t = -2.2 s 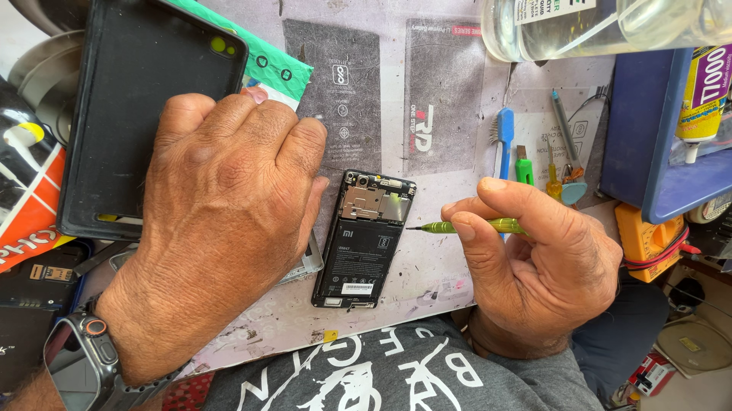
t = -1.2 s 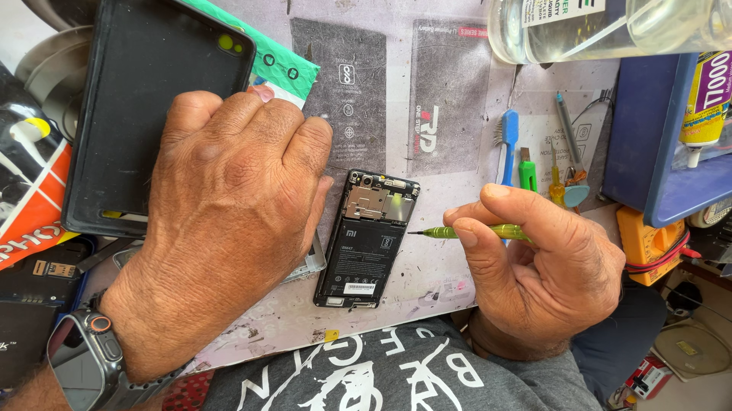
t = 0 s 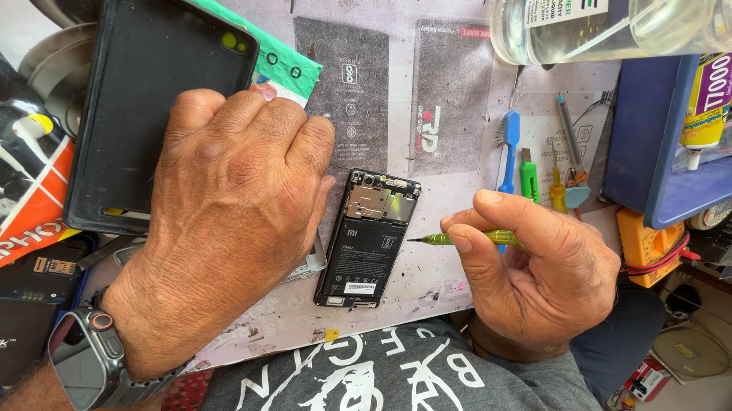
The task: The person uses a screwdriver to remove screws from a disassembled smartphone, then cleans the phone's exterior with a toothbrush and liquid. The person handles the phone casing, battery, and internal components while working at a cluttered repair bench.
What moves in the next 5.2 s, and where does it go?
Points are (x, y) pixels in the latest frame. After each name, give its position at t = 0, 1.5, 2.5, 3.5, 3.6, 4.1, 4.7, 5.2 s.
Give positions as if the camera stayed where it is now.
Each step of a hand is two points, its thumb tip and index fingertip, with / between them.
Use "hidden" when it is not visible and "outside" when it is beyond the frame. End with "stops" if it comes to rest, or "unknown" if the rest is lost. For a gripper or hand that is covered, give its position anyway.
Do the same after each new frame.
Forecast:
yellow-green precision screwdriver: (469, 239) (491, 239) (489, 236) (493, 239) (491, 236) (465, 244) (539, 317) outside
left hand: (335, 183)/(321, 151) (304, 155)/(301, 160) (298, 163)/(300, 153) (305, 164)/(302, 159) (303, 164)/(302, 161) (301, 187)/(281, 148) (242, 222)/(235, 144) (268, 189)/(254, 99)
right hand: (459, 220)/(495, 193) (482, 212)/(522, 197) (472, 210)/(515, 190) (472, 213)/(519, 190) (467, 216)/(516, 194) (448, 214)/(474, 199) (552, 355)/(591, 293) outside

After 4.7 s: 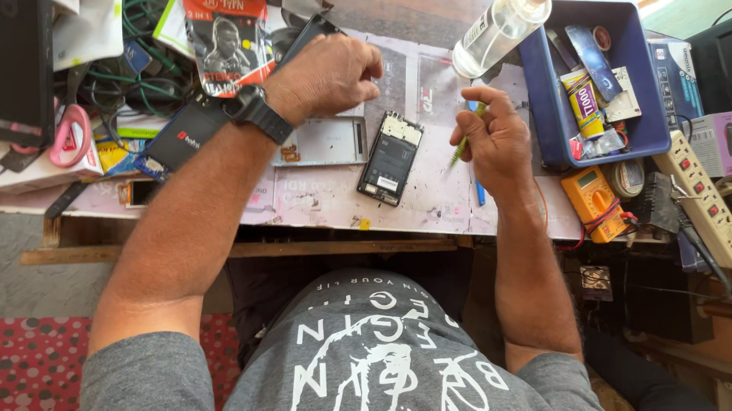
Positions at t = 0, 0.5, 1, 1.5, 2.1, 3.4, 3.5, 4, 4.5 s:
yellow-green precision screwdriver: (465, 139) (433, 158) (393, 143) (392, 144) (451, 158) (471, 171) (461, 166) (459, 160) (457, 154)
left hand: (375, 92)/(376, 75) (381, 89)/(382, 68) (370, 43)/(362, 42) (368, 29)/(356, 32) (363, 47)/(362, 43) (414, 131)/(408, 133) (417, 126)/(410, 126) (420, 127)/(416, 122) (418, 118)/(414, 117)
right hand: (460, 112)/(464, 94) (425, 163)/(439, 131) (382, 134)/(393, 114) (379, 125)/(389, 103) (445, 140)/(463, 120) (471, 160)/(490, 152) (465, 159)/(479, 158) (431, 138)/(440, 126) (420, 122)/(422, 117)

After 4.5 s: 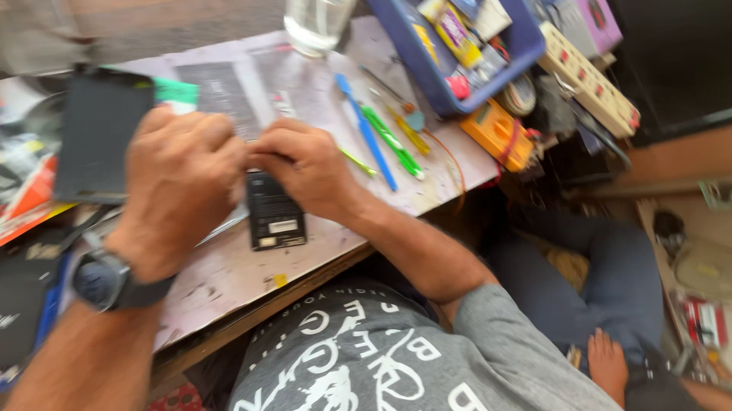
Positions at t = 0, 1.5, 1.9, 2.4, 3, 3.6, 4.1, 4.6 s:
opened black smartphone with exposed battery: (273, 200) (273, 200) (273, 200) (273, 200) (262, 209) (266, 195) (254, 207) (257, 205)
silver phone back cover: (223, 225) (223, 225) (223, 225) (223, 225) (223, 225) (223, 225) (223, 225) (155, 232)
left hand: (243, 158)/(235, 163) (241, 144)/(211, 147) (253, 146)/(219, 147) (195, 141)/(164, 159) outside (201, 322)/(178, 335) (141, 338)/(128, 365) (120, 346)/(115, 366)
right hand: (252, 158)/(252, 152) (596, 98)/(595, 101) (592, 97)/(585, 105) (436, 176)/(455, 149) (267, 255)/(258, 217) (259, 255)/(255, 188) (244, 251)/(236, 204) (195, 253)/(196, 248)

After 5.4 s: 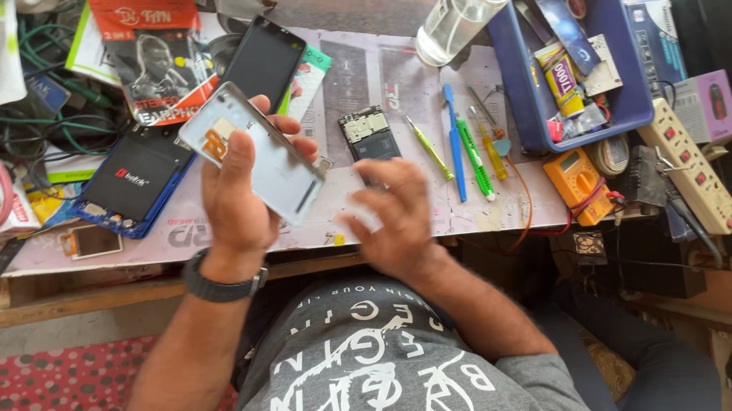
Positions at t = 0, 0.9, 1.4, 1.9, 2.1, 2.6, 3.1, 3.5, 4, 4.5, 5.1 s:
opened black smartphone with exposed battery: (374, 148) (382, 153) (385, 143) (386, 151) (385, 148) (397, 145) stops
silver phone back cover: (254, 154) (273, 147) (268, 168) (278, 160) (279, 156) (282, 168) stops
blue toothbrush: (455, 143) (455, 143) (455, 143) (455, 143) (455, 143) (461, 123) (479, 92) (532, 26) (520, 25) (515, 25) (507, 19)
left hand: (240, 141)/(261, 108) (278, 130)/(258, 116) (263, 147)/(239, 130) (319, 173)/(291, 144) (341, 183)/(324, 152) (392, 182)/(393, 148) outside outside outside outside outside
right hand: (336, 216)/(357, 194) (373, 189)/(394, 154) (357, 187)/(369, 148) (382, 195)/(405, 150) (385, 193)/(409, 154) (466, 143)/(482, 144) (504, 112)/(507, 115) (557, 46)/(562, 35) (549, 39)/(558, 13) (542, 41)/(552, 15) (535, 38)/(541, 7)

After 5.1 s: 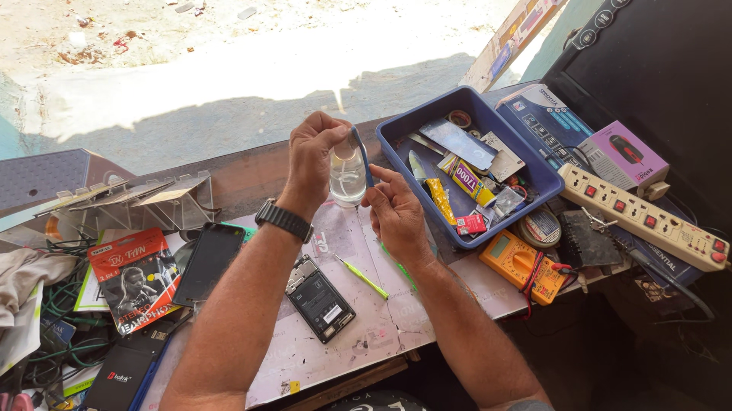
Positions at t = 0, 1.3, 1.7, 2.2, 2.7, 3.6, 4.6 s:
opened black smartphone with exposed battery: (317, 299) (326, 309) (331, 315) (321, 302) (300, 312) stops
blue toothbrush: (368, 176) (381, 319) (386, 321) (401, 337) (343, 345) (329, 330) (311, 348)
left hand: (341, 128)/(345, 133) (300, 335)/(333, 319) (314, 325)/(338, 307) (304, 312)/(308, 312) (292, 324)/(289, 294) (291, 325)/(285, 298) (284, 326)/(279, 296)
right hand: (369, 192)/(369, 170) (393, 322)/(381, 302) (398, 327)/(388, 308) (413, 348)/(405, 319) (361, 366)/(347, 343) (347, 351)/(326, 335) (332, 360)/(313, 344)

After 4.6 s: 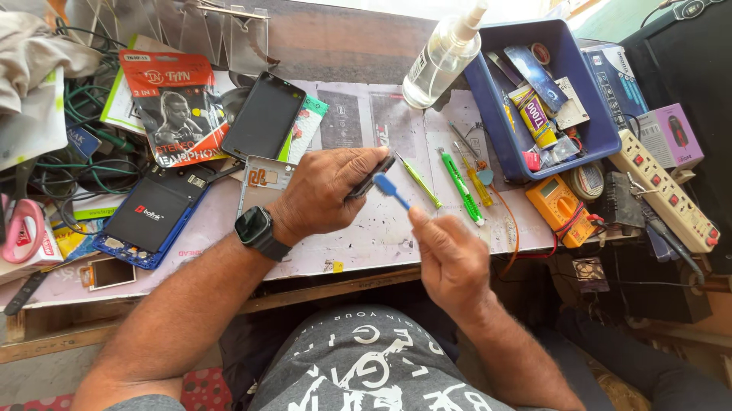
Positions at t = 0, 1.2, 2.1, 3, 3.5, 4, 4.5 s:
blue toothbrush: (409, 209) (396, 196) (394, 202) (403, 202) (411, 206) (410, 213) (407, 215)
right hand: (414, 228)/(413, 206) (399, 213)/(401, 192) (397, 215)/(398, 196) (408, 217)/(411, 196) (414, 222)/(415, 200) (416, 225)/(417, 205) (415, 228)/(414, 207)

